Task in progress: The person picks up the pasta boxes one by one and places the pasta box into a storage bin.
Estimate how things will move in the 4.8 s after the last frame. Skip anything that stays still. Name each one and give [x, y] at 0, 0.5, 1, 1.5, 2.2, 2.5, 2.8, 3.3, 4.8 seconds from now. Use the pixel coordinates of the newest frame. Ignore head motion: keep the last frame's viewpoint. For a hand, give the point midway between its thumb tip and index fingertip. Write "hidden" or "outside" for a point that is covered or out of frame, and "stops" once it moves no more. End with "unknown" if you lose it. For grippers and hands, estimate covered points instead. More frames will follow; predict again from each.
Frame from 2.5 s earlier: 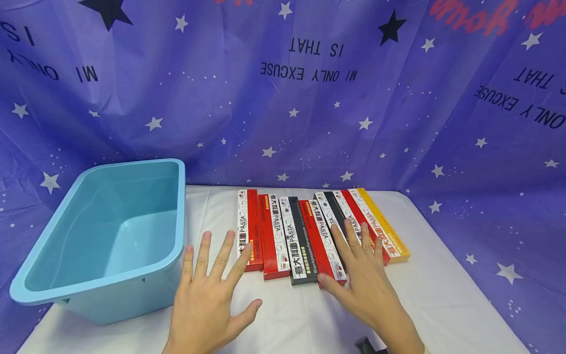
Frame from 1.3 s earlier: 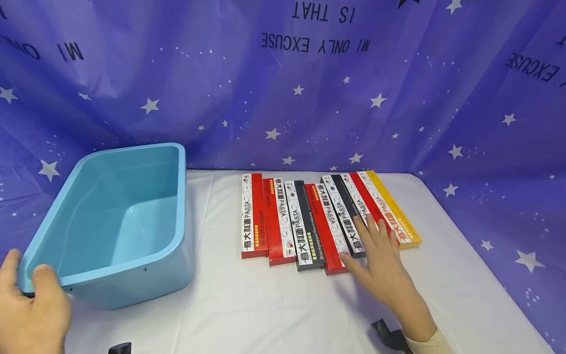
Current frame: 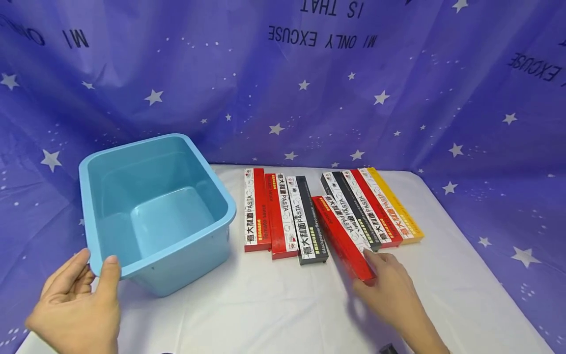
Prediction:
red and white pasta box: [343, 236] [366, 216] [294, 144] [162, 159] [181, 204] [185, 211] stops
black and white pasta box: [306, 218] [306, 218] [306, 218] [306, 218] [306, 218] [306, 218] [306, 218] [309, 218] [187, 169]
right hand: [362, 263] [395, 220] [326, 141] [174, 150] [184, 220] [232, 201] [295, 200] [319, 263] [203, 164]

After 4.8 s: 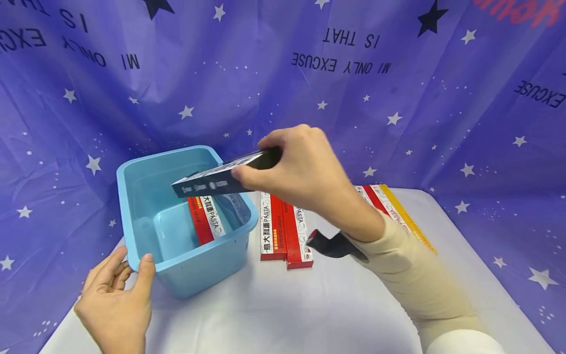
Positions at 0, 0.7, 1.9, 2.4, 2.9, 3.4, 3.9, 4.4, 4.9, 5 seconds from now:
black and white pasta box: [225, 174] [169, 216] [177, 228] stops
black and white pasta box: [364, 219] [364, 219] [364, 219] [370, 233] [391, 241] [368, 201] [293, 162] [212, 194] [202, 204] [203, 208]
right hand: [245, 168] [168, 229] [359, 243] [381, 275] [409, 259] [383, 195] [307, 156] [217, 191] [210, 225] [212, 226]

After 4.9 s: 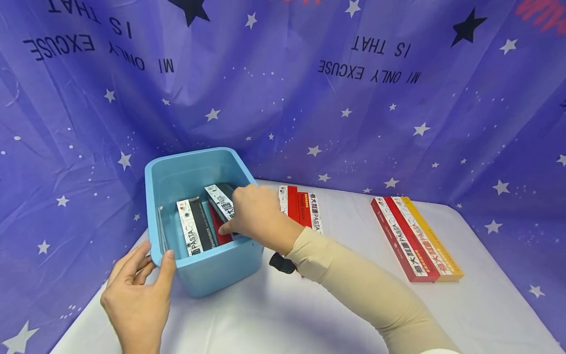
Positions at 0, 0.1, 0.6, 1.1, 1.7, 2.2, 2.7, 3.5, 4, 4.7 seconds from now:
black and white pasta box: [223, 204] [224, 208] [227, 215] stops
red and white pasta box: [309, 211] [309, 211] [309, 211] [312, 230] [354, 227] [378, 183] [230, 174] [196, 223] stops
red and white pasta box: [288, 203] [288, 203] [288, 203] [288, 203] [288, 203] [288, 203] [288, 203] [288, 203] [288, 203] [305, 231]
right hand: [228, 225] [230, 226] [290, 207] [317, 274] [385, 228] [422, 179] [251, 163] [215, 237] [285, 228] [320, 257]

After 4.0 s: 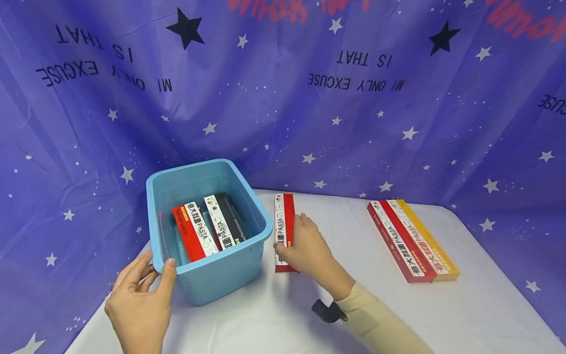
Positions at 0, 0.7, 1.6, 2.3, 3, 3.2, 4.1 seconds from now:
red and white pasta box: [284, 226] [302, 235] [292, 177] [223, 210] [233, 221] stops
red and white pasta box: [401, 240] [401, 240] [401, 240] [401, 240] [401, 240] [401, 240] [403, 264]
right hand: [281, 233] [317, 260] [316, 170] [234, 224] [348, 222] [388, 245] [420, 297]

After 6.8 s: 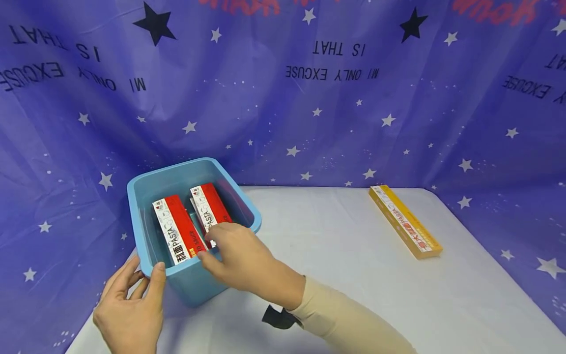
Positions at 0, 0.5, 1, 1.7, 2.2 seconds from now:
yellow and white pasta box: [405, 220] [405, 220] [400, 217] [407, 220] [373, 196]
right hand: [205, 250] [352, 207] [417, 246] [444, 230] [427, 203]

